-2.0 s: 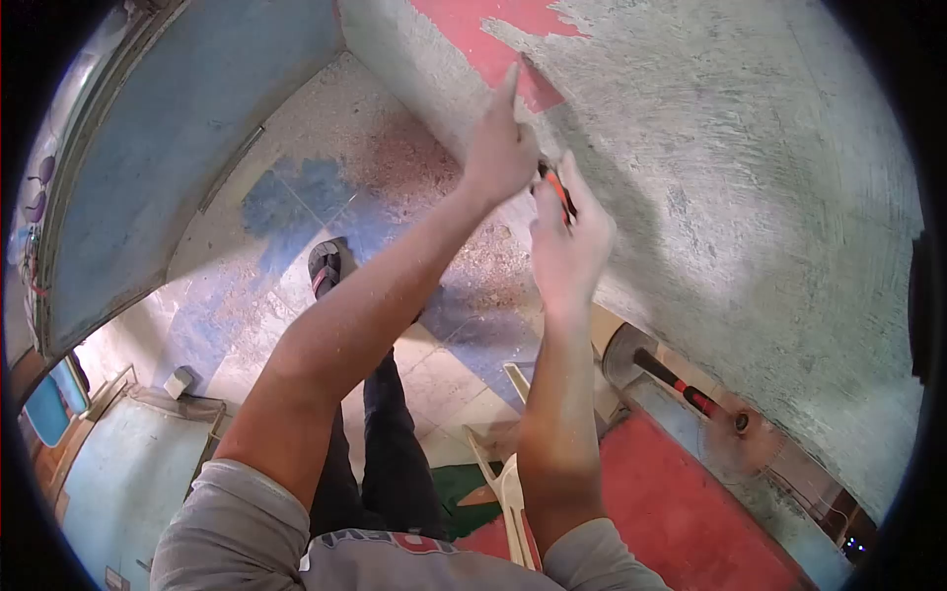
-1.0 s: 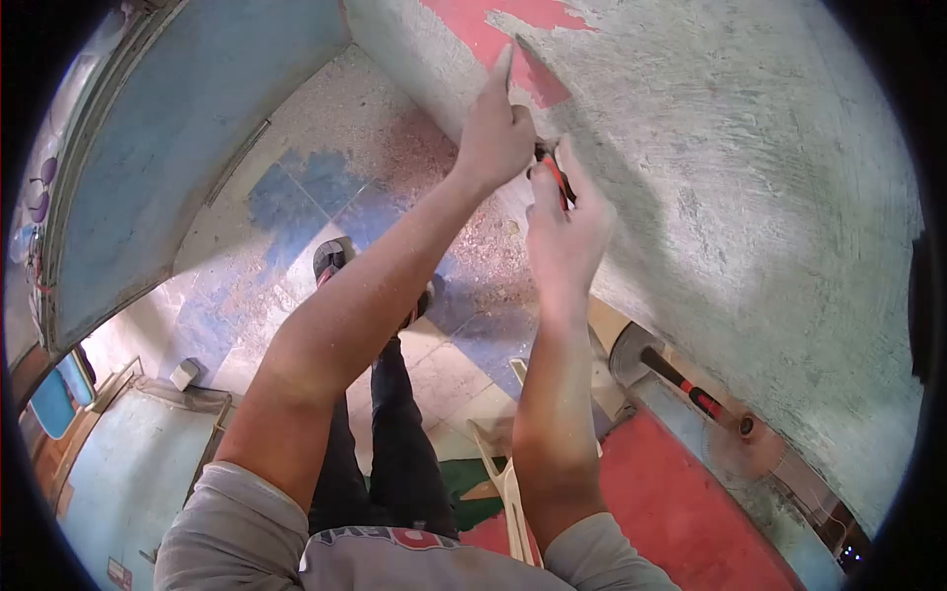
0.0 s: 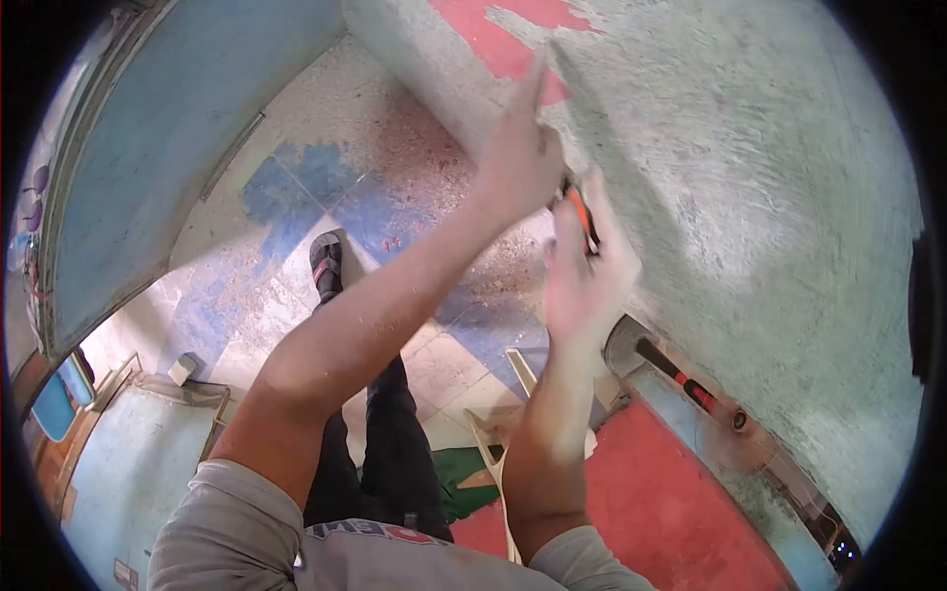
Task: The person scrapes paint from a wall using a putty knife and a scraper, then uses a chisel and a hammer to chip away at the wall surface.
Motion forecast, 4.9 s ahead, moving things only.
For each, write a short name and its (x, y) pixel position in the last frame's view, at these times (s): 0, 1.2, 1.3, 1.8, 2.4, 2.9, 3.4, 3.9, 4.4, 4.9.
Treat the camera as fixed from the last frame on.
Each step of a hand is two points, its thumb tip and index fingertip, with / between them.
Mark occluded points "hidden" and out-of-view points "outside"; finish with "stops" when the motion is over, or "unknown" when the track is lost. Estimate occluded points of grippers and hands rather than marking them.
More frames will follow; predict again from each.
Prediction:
scraper with orange and black handle: (573, 197) (578, 207) (585, 239) (580, 236) (579, 234) (607, 258) (602, 229) (627, 298) (628, 287) (636, 266)
left hand: (543, 130)/(536, 50) (550, 153)/(552, 80) (557, 178)/(564, 100) (551, 171)/(555, 100) (554, 170)/(560, 102) (585, 180)/(590, 101) (577, 170)/(579, 81) (612, 220)/(628, 127) (615, 217)/(633, 126) (605, 172)/(621, 84)
right hand: (564, 210)/(585, 178) (572, 223)/(597, 191) (575, 252)/(600, 223) (573, 245)/(587, 219) (571, 247)/(590, 221) (602, 272)/(623, 241) (601, 245)/(619, 212) (624, 308)/(645, 275) (629, 299)/(645, 269) (633, 275)/(650, 242)

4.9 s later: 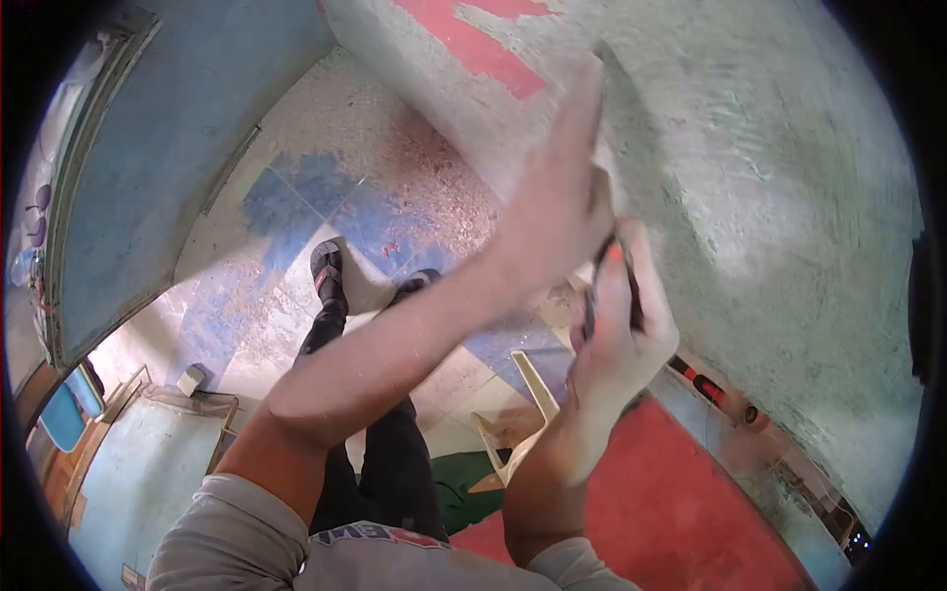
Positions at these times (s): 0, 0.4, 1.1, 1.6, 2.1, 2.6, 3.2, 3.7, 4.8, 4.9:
scraper with orange and black handle: (613, 250) (621, 261) (591, 227) (555, 144) (590, 228) (567, 171) (582, 224) (580, 230) (546, 218) (558, 236)
left hand: (572, 153)/(578, 61) (602, 172)/(610, 62) (565, 133)/(571, 32) (513, 82)/(508, 5) (556, 142)/(557, 42) (531, 103)/(523, 15) (555, 145)/(552, 45) (549, 164)/(550, 79) (524, 170)/(521, 94) (536, 176)/(537, 96)
right hand: (610, 259)/(629, 224) (625, 269)/(640, 232) (591, 235)/(609, 200) (557, 158)/(565, 132) (591, 234)/(603, 204) (577, 192)/(584, 166) (585, 234)/(597, 203) (582, 247)/(595, 222) (547, 228)/(564, 197) (554, 237)/(569, 207)

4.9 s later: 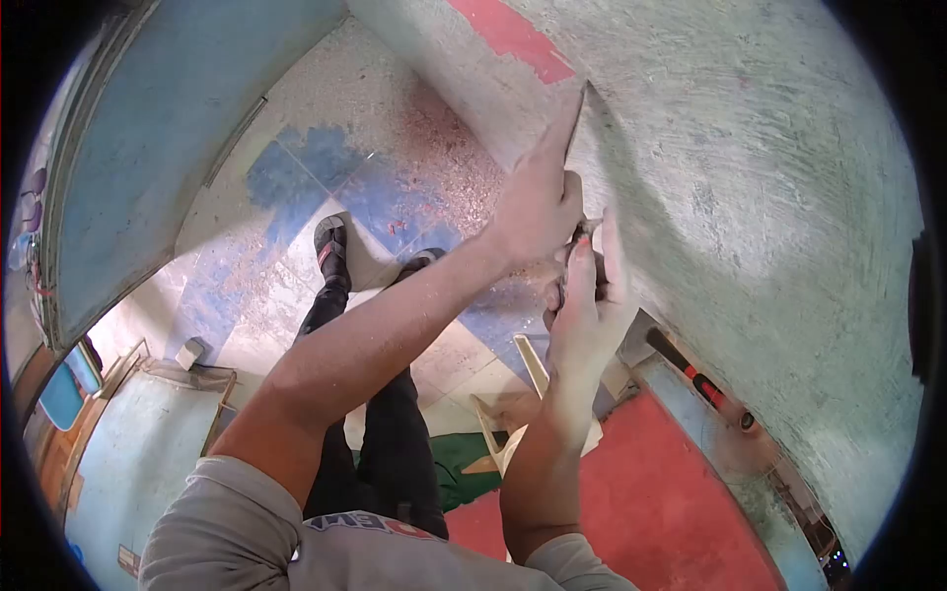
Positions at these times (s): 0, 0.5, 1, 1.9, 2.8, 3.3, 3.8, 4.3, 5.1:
scraper with orange and black handle: (583, 236) (552, 176) (556, 204) (549, 177) (568, 200) (545, 163) (560, 183) (545, 161) (577, 229)
left hand: (564, 170)/(573, 85) (533, 134)/(530, 58) (535, 141)/(546, 68) (526, 123)/(528, 56) (537, 126)/(535, 43) (522, 115)/(515, 45) (531, 123)/(523, 45) (519, 108)/(509, 39) (561, 169)/(565, 92)
right hand: (579, 238)/(596, 206) (559, 195)/(577, 164) (555, 218)/(571, 189) (552, 189)/(573, 159) (560, 200)/(578, 174) (550, 181)/(565, 154) (554, 195)/(568, 169) (545, 173)/(564, 149) (571, 225)/(554, 227)

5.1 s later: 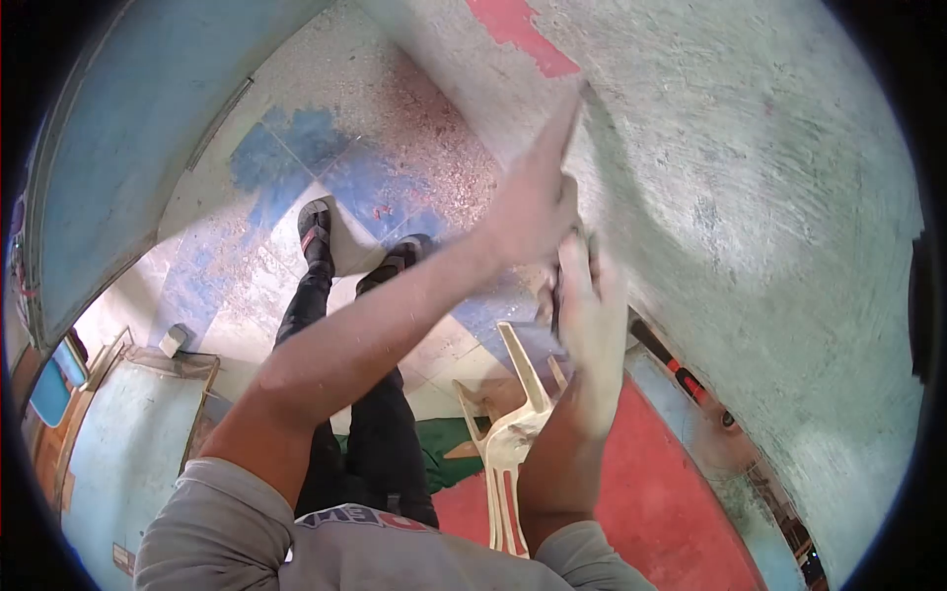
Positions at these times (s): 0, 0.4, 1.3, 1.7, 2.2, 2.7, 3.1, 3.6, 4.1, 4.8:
scraper with orange and black handle: (574, 236) (582, 279) (543, 219) (543, 233) (549, 211) (536, 203) (540, 223) (528, 224) (567, 255) (551, 232)
left hand: (560, 171)/(571, 91) (606, 169)/(577, 110) (542, 106)/(547, 76) (544, 112)/(552, 90) (549, 103)/(553, 94) (536, 95)/(536, 55) (542, 104)/(545, 78) (540, 98)/(551, 88) (573, 122)/(568, 89) (545, 101)/(548, 78)
right hand: (568, 233)/(550, 232) (588, 230)/(560, 259) (555, 186)/(528, 217) (551, 195)/(519, 219) (558, 185)/(531, 211) (546, 174)/(523, 207) (553, 190)/(522, 222) (541, 186)/(514, 215) (576, 215)/(546, 237) (561, 193)/(537, 220)

